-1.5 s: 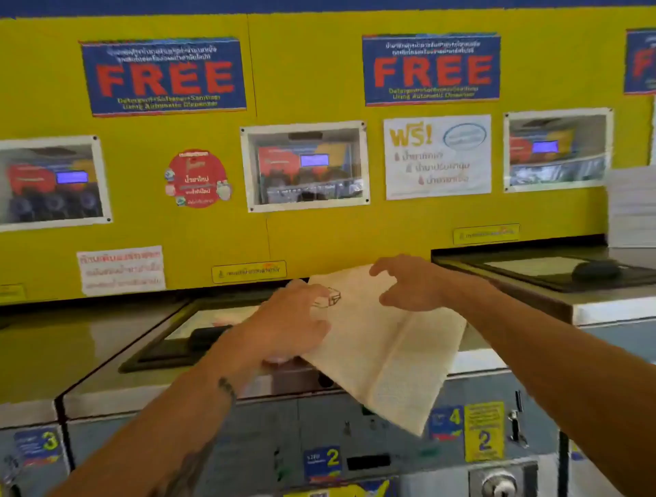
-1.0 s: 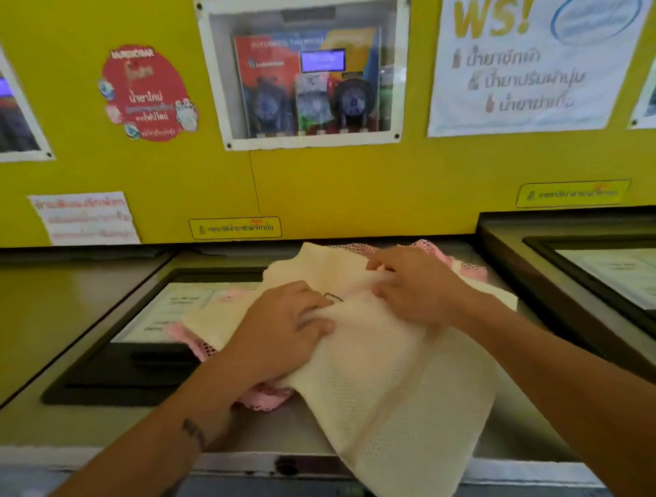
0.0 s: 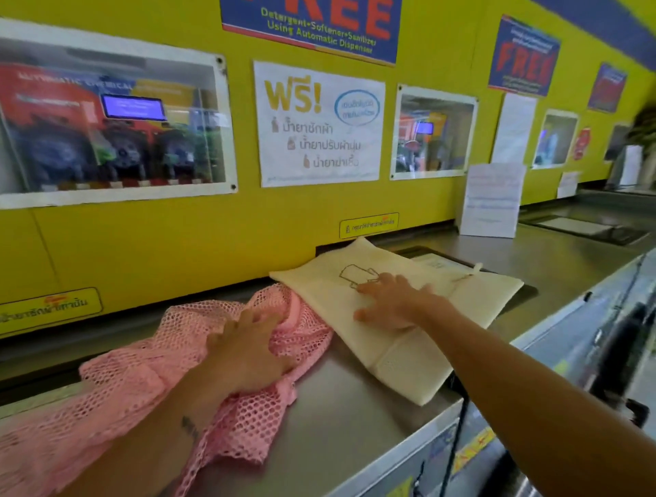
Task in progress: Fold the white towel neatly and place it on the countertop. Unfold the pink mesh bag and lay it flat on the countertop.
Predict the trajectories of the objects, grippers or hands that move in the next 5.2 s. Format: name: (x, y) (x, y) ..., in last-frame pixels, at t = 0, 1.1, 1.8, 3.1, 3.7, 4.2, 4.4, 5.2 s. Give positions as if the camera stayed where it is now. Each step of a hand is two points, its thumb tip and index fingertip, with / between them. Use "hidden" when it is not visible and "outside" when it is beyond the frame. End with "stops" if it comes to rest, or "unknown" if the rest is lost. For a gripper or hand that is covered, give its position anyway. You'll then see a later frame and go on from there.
white cloth with printed drawing: (400, 313) (120, 336) stops
pink mesh laundry bag: (102, 395) (68, 487) (203, 398) (46, 407) outside outside outside outside
pink mesh laundry bag: (251, 359) (263, 352) (317, 299) (98, 395) stops
left hand: (298, 356)/(286, 306) (216, 367)/(160, 319) (174, 313)/(173, 288) outside outside outside outside outside
right hand: (352, 313)/(356, 287) (304, 283)/(297, 268) (324, 258)/(328, 236) (172, 380)/(154, 360) outside/(11, 368) (175, 332)/(177, 341) (156, 335)/(156, 324) outside/(10, 467)

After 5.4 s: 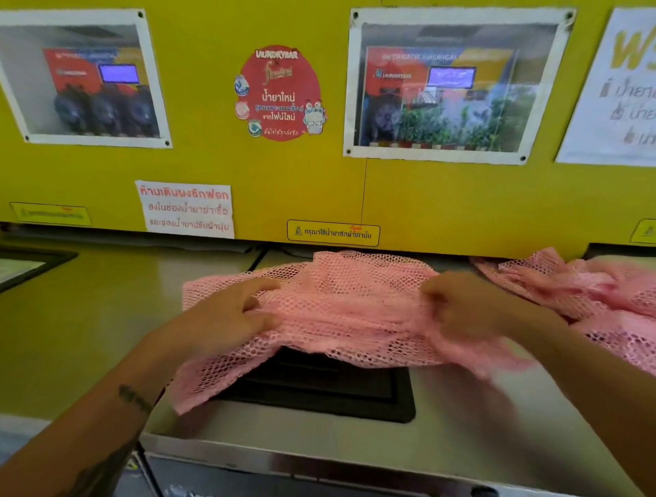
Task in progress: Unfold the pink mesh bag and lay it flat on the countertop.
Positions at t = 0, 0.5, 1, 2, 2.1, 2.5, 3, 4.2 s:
pink mesh laundry bag: (333, 313) (325, 310) (287, 316) (314, 323) (323, 328) (292, 300) (328, 326) (237, 338)
left hand: (285, 317)/(290, 281) (303, 308)/(287, 273) (336, 276)/(348, 257) (376, 274)/(395, 263) (359, 285)/(363, 286) (342, 341)/(356, 323) (405, 411)/(416, 409) (275, 289)/(268, 269)
right hand: (447, 315)/(442, 317) (432, 287)/(417, 288) (406, 305)/(394, 291) (467, 296)/(458, 293) (478, 290)/(472, 295) (418, 292)/(412, 294) (468, 287)/(467, 282) (374, 323)/(360, 315)

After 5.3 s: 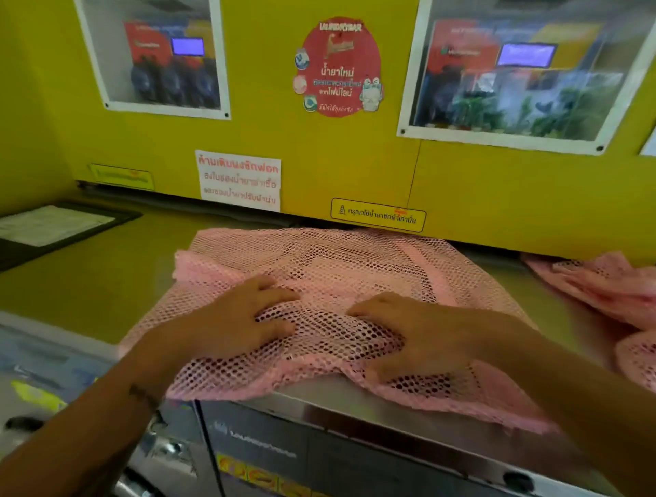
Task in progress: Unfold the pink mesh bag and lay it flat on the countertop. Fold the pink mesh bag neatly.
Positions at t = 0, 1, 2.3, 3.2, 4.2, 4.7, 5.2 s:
pink mesh laundry bag: (328, 323) (295, 333) (344, 333) (353, 369) stops
pink mesh laundry bag: (615, 302) (615, 302) (615, 302) outside (623, 329) (582, 321) (474, 281)
left hand: (301, 327)/(303, 295) (254, 280)/(252, 260) (334, 291)/(316, 263) (633, 322)/(619, 280) (433, 220)/(418, 224) (421, 301)/(419, 308) (332, 219)/(328, 238)
right hand: (360, 371)/(344, 308) (296, 320)/(294, 323) (466, 304)/(474, 286) outside (615, 269)/(585, 264) (584, 276)/(575, 277) (498, 186)/(493, 190)

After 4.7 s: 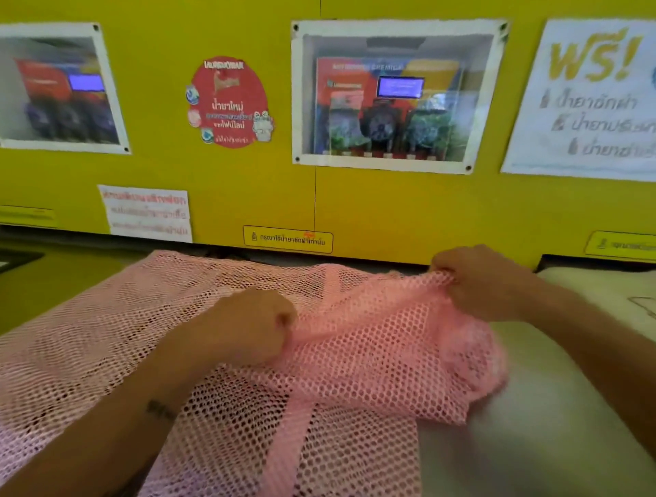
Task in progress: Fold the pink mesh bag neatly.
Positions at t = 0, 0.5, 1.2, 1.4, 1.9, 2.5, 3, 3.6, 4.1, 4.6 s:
pink mesh laundry bag: (379, 343) (278, 313) (131, 314) (90, 297) (10, 303) (101, 285) (90, 293) (124, 293) (257, 350) (294, 345)
left hand: (293, 329)/(294, 335) (183, 257)/(180, 276) (91, 236)/(118, 217) (45, 205)/(56, 195) (194, 312)/(204, 310) (174, 227)/(177, 232) (199, 329)/(186, 299) (142, 200)/(143, 220) (355, 370)/(346, 306) (374, 389)/(400, 419)
right hand: (445, 290)/(438, 291) (371, 209)/(370, 213) (273, 275)/(278, 268) (274, 284)/(270, 279) (283, 305)/(281, 297) (288, 251)/(277, 252) (278, 287)/(276, 292) (337, 267)/(346, 273) (372, 288)/(350, 284) (325, 294)/(320, 268)

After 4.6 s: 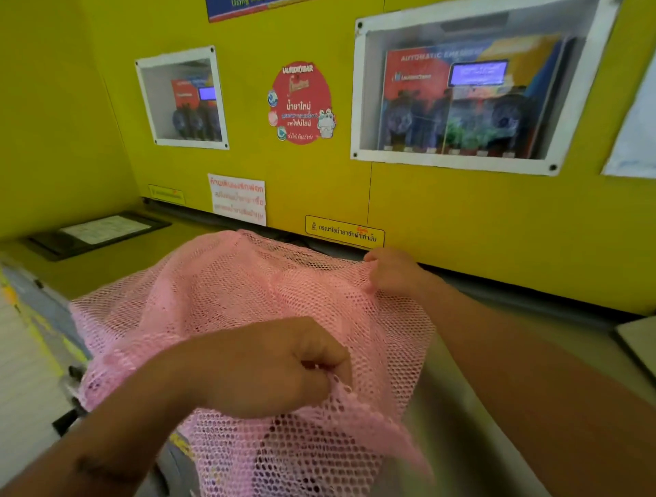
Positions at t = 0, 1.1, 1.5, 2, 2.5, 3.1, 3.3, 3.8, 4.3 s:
pink mesh laundry bag: (266, 318) (281, 376) (281, 378) (261, 364) (206, 331) (195, 328) (169, 325) (196, 321) (203, 323)
left hand: (332, 378)/(337, 410) (277, 427)/(297, 401) (280, 423)/(293, 383) (128, 295)/(146, 283) (159, 306)/(161, 302) (114, 270)/(119, 274) (91, 247)/(99, 251) (133, 279)/(145, 266) (135, 266)/(146, 253)
right hand: (362, 289)/(365, 263) (441, 302)/(452, 303) (441, 293)/(442, 291) (315, 292)/(305, 274) (178, 257)/(165, 262) (188, 264)/(179, 258) (189, 253)/(183, 256) (219, 254)/(224, 238) (237, 249)/(251, 243)

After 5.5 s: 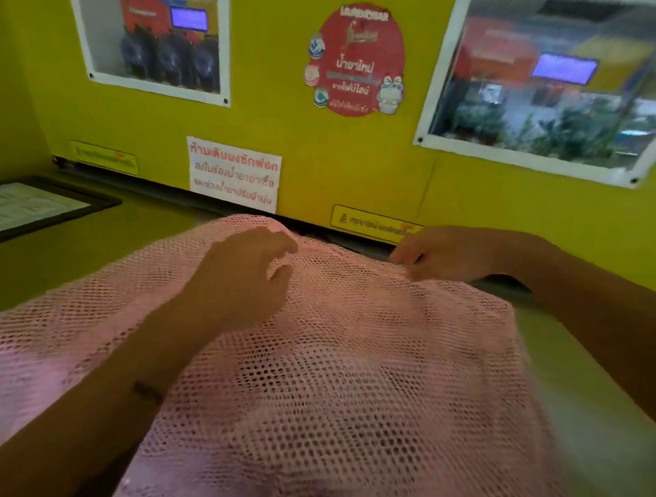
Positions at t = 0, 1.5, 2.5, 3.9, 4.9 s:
pink mesh laundry bag: (308, 359) (448, 407) (451, 442) (154, 326) (161, 303)
left hand: (290, 270)/(299, 247) (568, 433)/(548, 399) (487, 446)/(541, 470) (92, 287)/(120, 268) (374, 259)/(393, 252)
right hand: (399, 273)/(389, 268) (509, 313)/(497, 312) (473, 264)/(465, 262) (212, 209)/(205, 188) (435, 281)/(416, 249)

